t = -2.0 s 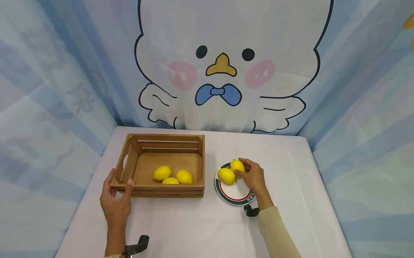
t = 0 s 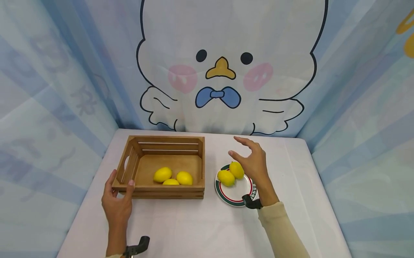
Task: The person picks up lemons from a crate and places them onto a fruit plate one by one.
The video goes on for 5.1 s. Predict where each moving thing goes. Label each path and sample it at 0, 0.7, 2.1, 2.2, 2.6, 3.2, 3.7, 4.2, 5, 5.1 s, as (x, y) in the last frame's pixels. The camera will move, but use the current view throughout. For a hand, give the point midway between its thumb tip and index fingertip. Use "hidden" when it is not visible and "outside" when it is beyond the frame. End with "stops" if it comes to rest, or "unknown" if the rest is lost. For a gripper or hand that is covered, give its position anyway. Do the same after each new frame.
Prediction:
right hand: (233, 145) (227, 139) (209, 133) (208, 132) (202, 131) (194, 131) (187, 131) (182, 131) (172, 131) (171, 131)

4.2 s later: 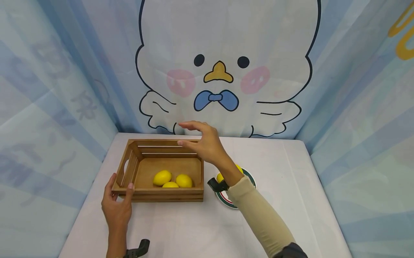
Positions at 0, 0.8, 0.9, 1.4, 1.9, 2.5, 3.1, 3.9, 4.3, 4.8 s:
right hand: (180, 133) (171, 134) (170, 134) (166, 135) (162, 139) (157, 147) (155, 153) (157, 158) (156, 160) (157, 165)

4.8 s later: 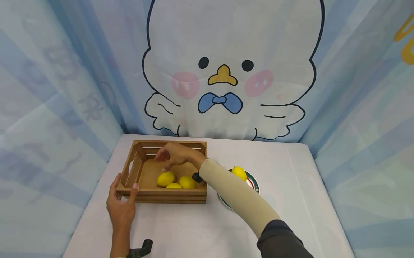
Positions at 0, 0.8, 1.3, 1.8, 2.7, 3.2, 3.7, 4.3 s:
yellow lemon: (166, 179) (166, 179) (166, 179) (166, 179) (164, 179) (162, 176) (153, 170) (148, 164)
right hand: (161, 165) (163, 170) (163, 173) (164, 176) (164, 178) (162, 176) (154, 170) (149, 163)

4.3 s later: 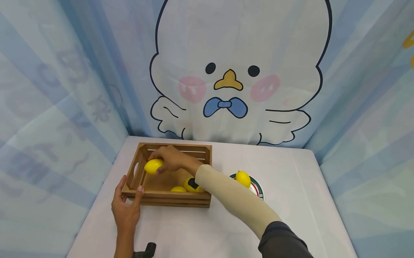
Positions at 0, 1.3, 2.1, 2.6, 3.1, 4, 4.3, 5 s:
yellow lemon: (154, 166) (167, 153) (177, 149) (182, 148) (190, 148) (204, 152) (208, 153) (218, 157)
right hand: (154, 166) (166, 153) (178, 149) (183, 147) (189, 147) (205, 150) (209, 151) (218, 155)

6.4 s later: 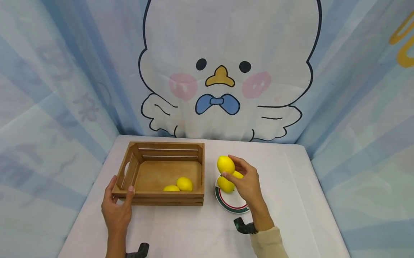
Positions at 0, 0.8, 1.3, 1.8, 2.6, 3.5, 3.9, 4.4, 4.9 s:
yellow lemon: (226, 166) (236, 173) (235, 181) (234, 189) (230, 195) (228, 197) stops
right hand: (227, 164) (236, 171) (236, 179) (234, 187) (231, 193) stops

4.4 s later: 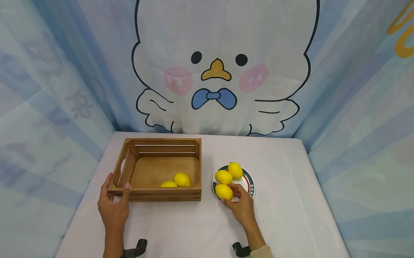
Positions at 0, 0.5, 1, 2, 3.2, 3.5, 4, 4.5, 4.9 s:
right hand: (227, 191) (229, 190) (231, 185) (221, 169) (199, 163) (194, 164) (187, 163) (180, 165) (177, 168)

